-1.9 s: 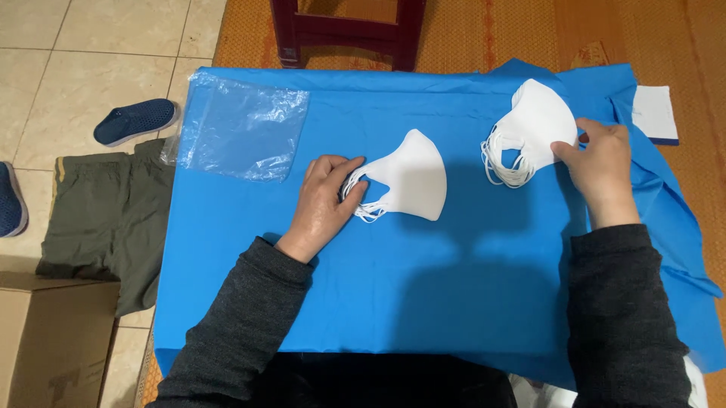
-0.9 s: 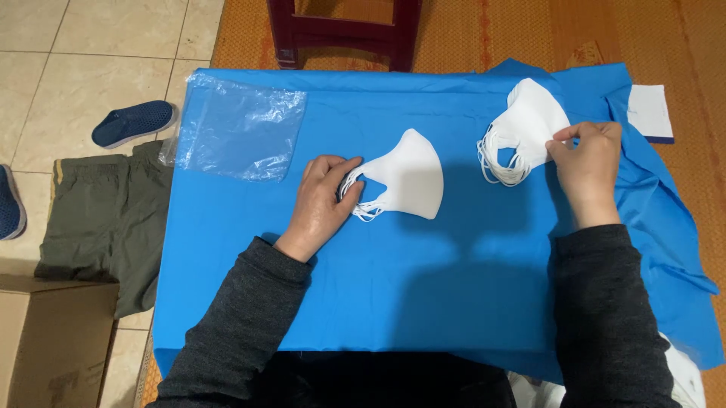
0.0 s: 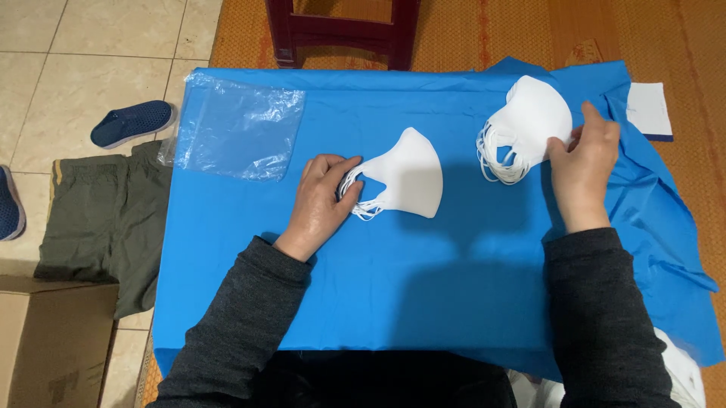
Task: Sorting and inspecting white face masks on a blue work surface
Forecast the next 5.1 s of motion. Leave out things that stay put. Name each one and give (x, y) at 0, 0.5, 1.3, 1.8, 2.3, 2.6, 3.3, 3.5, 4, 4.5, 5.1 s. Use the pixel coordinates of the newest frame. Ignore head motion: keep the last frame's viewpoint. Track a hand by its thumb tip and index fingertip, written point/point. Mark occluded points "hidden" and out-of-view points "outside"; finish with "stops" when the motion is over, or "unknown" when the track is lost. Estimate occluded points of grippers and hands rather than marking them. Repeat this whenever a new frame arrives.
white face mask: (537, 117) (525, 109) (410, 173) (408, 173) (410, 174) (410, 174) (410, 174) (410, 174) (410, 174) (410, 174) hidden
white face mask: hidden hidden (534, 121) (534, 121) (534, 121) (534, 121) (537, 116) (536, 115) (536, 114) (515, 114) (416, 173)
right hand: (557, 141)/(587, 102) (561, 129)/(572, 133) (444, 203)/(440, 182) (434, 207)/(427, 187) (541, 149)/(548, 126) (550, 144)/(585, 112) (547, 144)/(576, 106) (548, 143)/(575, 107) (554, 142)/(575, 111) (554, 134)/(552, 134) (452, 194)/(455, 157)

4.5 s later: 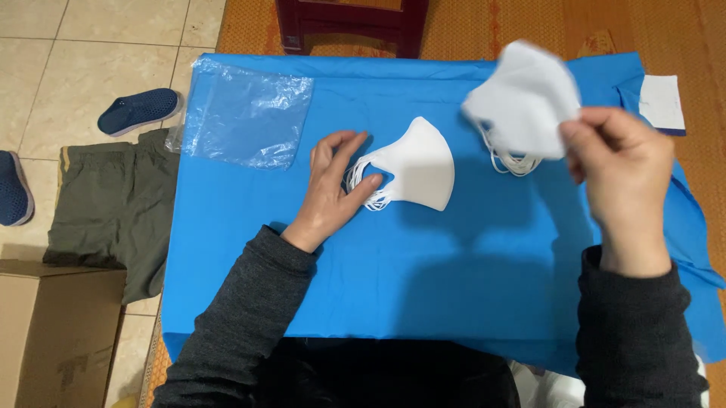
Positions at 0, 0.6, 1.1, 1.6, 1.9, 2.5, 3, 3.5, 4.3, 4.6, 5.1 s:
white face mask: (528, 102) (423, 163) (417, 165) (418, 165) (418, 165) (418, 165) (418, 165) (418, 165) (418, 165) (418, 165) hidden
white face mask: hidden (548, 113) (548, 113) (548, 113) (544, 111) (550, 106) (556, 99) (546, 97) (548, 118) (524, 124) (423, 159)
left hand: (376, 179)/(366, 136) (364, 170)/(363, 134) (363, 174)/(369, 150) (369, 173)/(366, 144) (368, 172)/(366, 144) (367, 173)/(367, 146) (367, 172)/(367, 147) (367, 172)/(367, 147) (367, 174)/(366, 147) (371, 179)/(370, 136) (370, 177)/(355, 124)
right hand: (567, 125)/(564, 124) (460, 185)/(463, 147) (446, 189)/(438, 170) (564, 134)/(579, 106) (558, 130)/(580, 104) (572, 121)/(588, 117) (602, 108)/(604, 108) (593, 109)/(600, 108) (597, 133)/(594, 125) (575, 144)/(590, 136) (468, 184)/(461, 161)

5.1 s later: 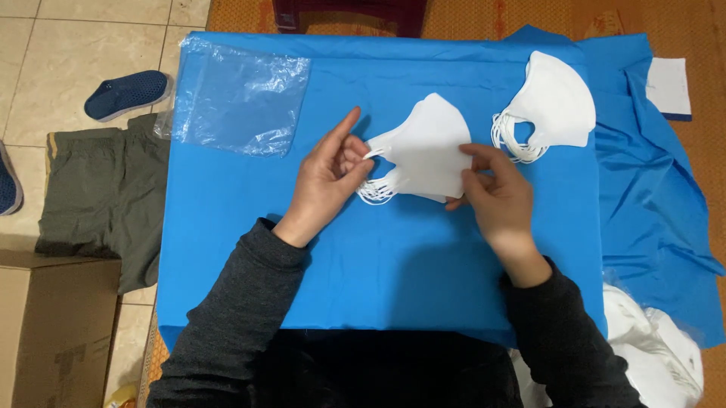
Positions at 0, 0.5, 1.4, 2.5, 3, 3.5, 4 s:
white face mask: (557, 100) (557, 100) (553, 100) (506, 124) (419, 153) stops
left hand: (370, 167)/(355, 110) (369, 163)/(370, 127) (371, 162)/(368, 134) (372, 176)/(370, 117) (367, 161)/(358, 113) (368, 164)/(374, 135) (370, 162)/(370, 134)
right hand: (473, 174)/(466, 149) (452, 179)/(442, 165) (567, 126)/(584, 95) (523, 161)/(521, 168) (455, 173)/(462, 131) (448, 176)/(442, 155) (568, 123)/(597, 89)

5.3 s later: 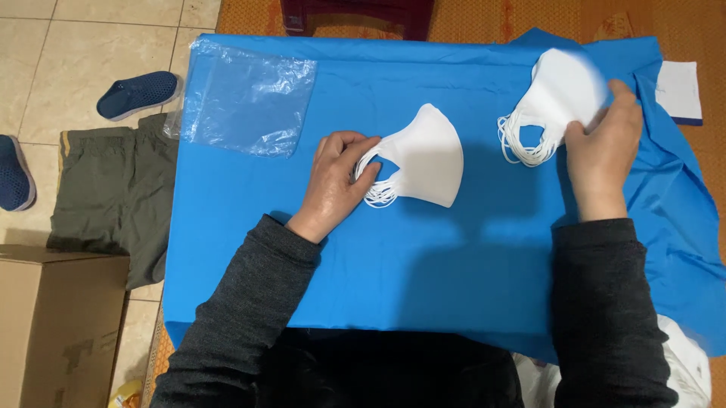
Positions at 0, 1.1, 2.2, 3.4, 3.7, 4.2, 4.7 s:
white face mask: (565, 91) (436, 150) (426, 158) (426, 158) (426, 158) hidden hidden
white face mask: hidden (558, 100) (558, 100) (559, 101) (560, 92) (449, 146) (428, 157)
left hand: (375, 165)/(377, 139) (372, 170)/(367, 121) (377, 171)/(370, 133) (379, 174)/(373, 135) (381, 172)/(371, 129) (381, 201)/(381, 123) (370, 165)/(374, 128)
right hand: (581, 126)/(611, 83) (468, 180)/(484, 137) (566, 132)/(579, 102) (580, 123)/(595, 107) (601, 107)/(606, 104) (503, 170)/(513, 131) (469, 186)/(466, 156)

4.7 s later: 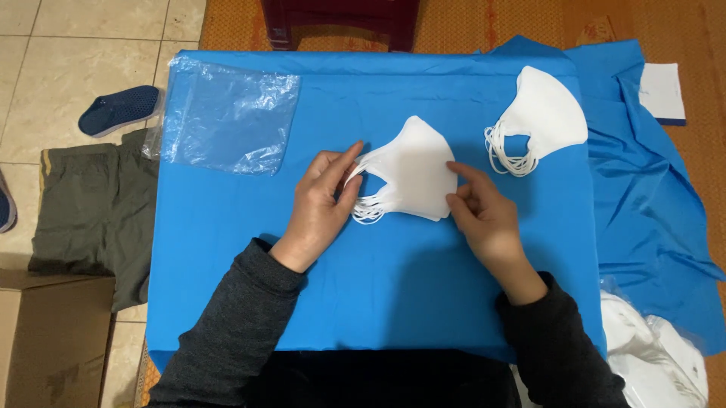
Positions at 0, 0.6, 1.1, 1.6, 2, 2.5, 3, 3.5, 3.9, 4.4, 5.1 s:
white face mask: (548, 112) (548, 112) (548, 112) (547, 107) (543, 110) (545, 105) (543, 105) (531, 104) (426, 162) (412, 167) (414, 168)
left hand: (357, 178)/(359, 141) (365, 185)/(361, 149) (362, 182)/(358, 148) (362, 181)/(358, 149) (361, 181)/(359, 148) (362, 182)/(359, 148) (362, 183)/(359, 148) (363, 181)/(357, 142) (370, 204)/(354, 131) (363, 180)/(365, 147) (366, 181)/(358, 144)
right hand: (457, 196)/(454, 166) (474, 183)/(469, 162) (558, 135)/(590, 104) (557, 137)/(587, 106) (556, 135)/(571, 114) (565, 133)/(583, 101) (564, 133)/(580, 92) (577, 111)/(577, 107) (474, 177)/(476, 149) (456, 182)/(452, 159) (559, 138)/(572, 108)

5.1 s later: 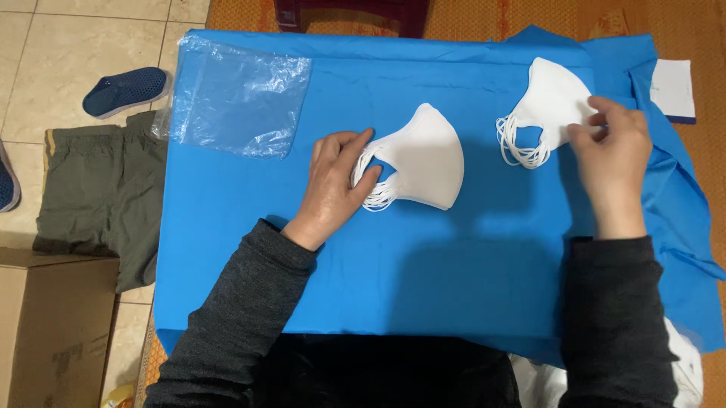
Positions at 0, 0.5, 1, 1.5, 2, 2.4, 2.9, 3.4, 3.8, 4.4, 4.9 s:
white face mask: (556, 101) (556, 101) (556, 100) (555, 98) (533, 107) (443, 142) (425, 156) stops
left hand: (377, 168)/(369, 131) (376, 167)/(371, 132) (376, 168)/(371, 132) (376, 168)/(371, 133) (377, 169)/(373, 125) (376, 178)/(361, 114) (374, 165)/(375, 128) (365, 172)/(371, 138) (376, 167)/(367, 128) stops
right hand: (572, 130)/(587, 100) (566, 127)/(603, 93) (564, 126)/(588, 99) (575, 130)/(589, 109) (565, 150)/(563, 107) (490, 179)/(481, 150) (454, 187)/(449, 164) (453, 190)/(447, 166) (567, 126)/(577, 99) (564, 125)/(585, 106) (570, 122)/(574, 118)

